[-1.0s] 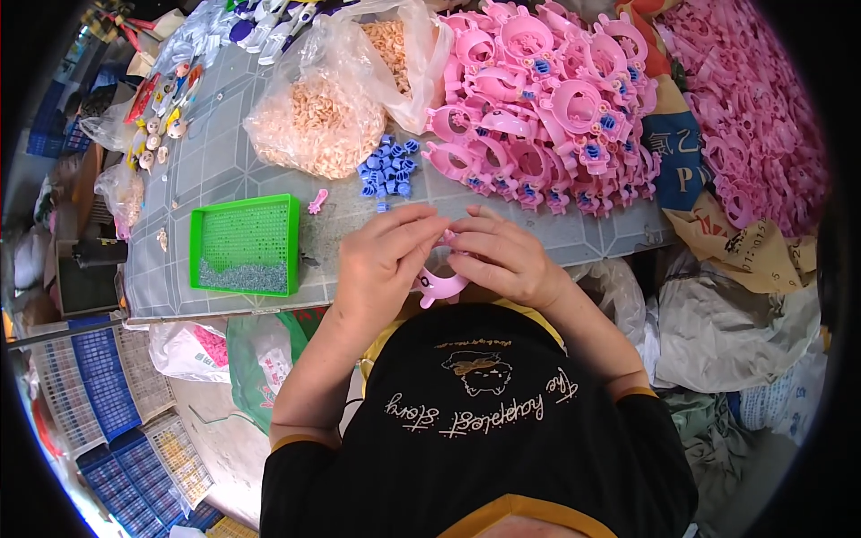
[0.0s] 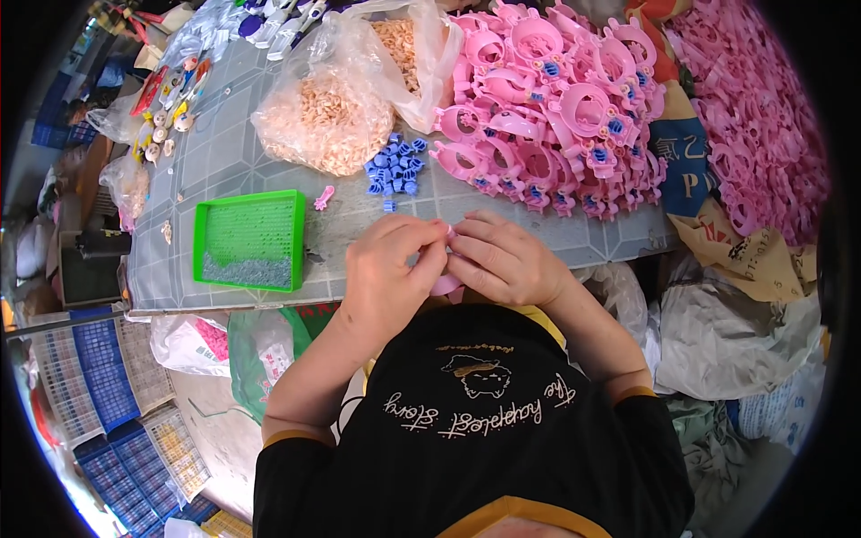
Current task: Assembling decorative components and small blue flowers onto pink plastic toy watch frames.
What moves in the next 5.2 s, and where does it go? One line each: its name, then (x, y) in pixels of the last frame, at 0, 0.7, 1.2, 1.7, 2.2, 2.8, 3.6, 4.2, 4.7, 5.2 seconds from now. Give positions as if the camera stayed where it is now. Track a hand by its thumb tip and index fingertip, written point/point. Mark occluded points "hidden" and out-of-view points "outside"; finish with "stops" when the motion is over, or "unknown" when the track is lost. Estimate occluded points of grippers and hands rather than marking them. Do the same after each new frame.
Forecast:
pink toy watch frame: (447, 273) (446, 271) (438, 209) (433, 258) (442, 258) (436, 240) (460, 200) stops
small pink decorative piece: (324, 198) (324, 198) (372, 210) (437, 227) (439, 228) hidden hidden hidden hidden hidden
pile of small blue flowers: (396, 167) (396, 167) (396, 167) (396, 167) (396, 167) (396, 167) (386, 151) (355, 161) (328, 170) (315, 178)
left hand: (436, 243)/(440, 229) (429, 237)/(438, 220) (323, 186)/(321, 184) (411, 228)/(414, 205) (433, 250)/(444, 232) (407, 218)/(407, 200) (429, 183)/(421, 152) (349, 173)/(335, 160) (324, 166)/(313, 150) (333, 213)/(316, 195)
right hand: (460, 276)/(456, 257) (463, 273)/(451, 255) (459, 221)/(440, 199) (464, 263)/(450, 251) (465, 273)/(446, 257) (455, 256)/(451, 233) (481, 214)/(489, 203) (479, 213)/(489, 196) (481, 214)/(489, 201) (487, 211)/(501, 201)

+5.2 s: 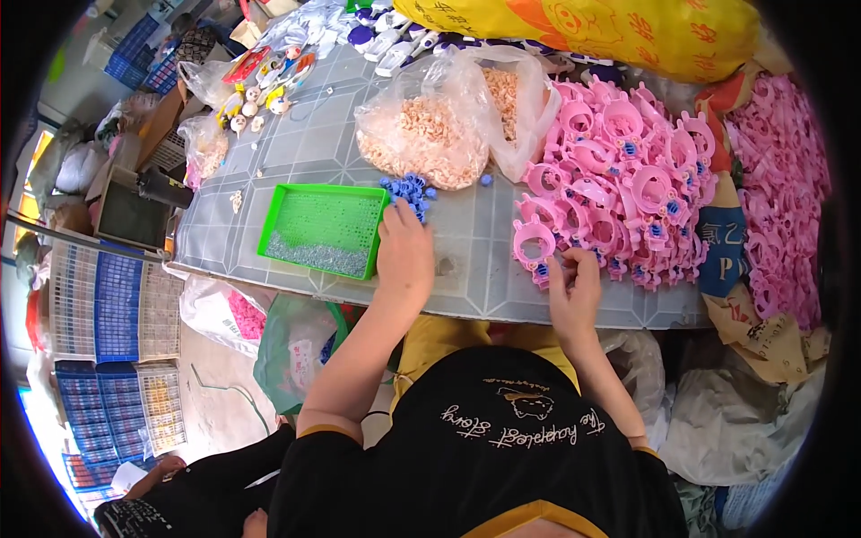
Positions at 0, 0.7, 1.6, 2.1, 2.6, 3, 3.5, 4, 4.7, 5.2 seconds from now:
pink toy watch frame: (534, 246) (533, 246) (514, 260) (504, 263) (504, 271) stops
green plastic tray of small metal parts: (323, 230) (320, 229) (393, 237) (398, 236) (402, 240) (379, 231) (379, 231) (392, 238) (393, 233) (385, 240)
left hand: (414, 230)/(402, 210) (373, 241)/(367, 231) (471, 247)/(460, 241) (417, 254)/(424, 240) (316, 257)/(305, 253) (303, 226)/(292, 221) (341, 245)/(314, 232) (323, 212)/(321, 196) (316, 240)/(314, 211) (323, 252)/(320, 224)
right hand: (552, 262)/(565, 256) (551, 265)/(552, 256) (517, 286)/(519, 272) (514, 285)/(507, 250) (505, 286)/(510, 246) stops

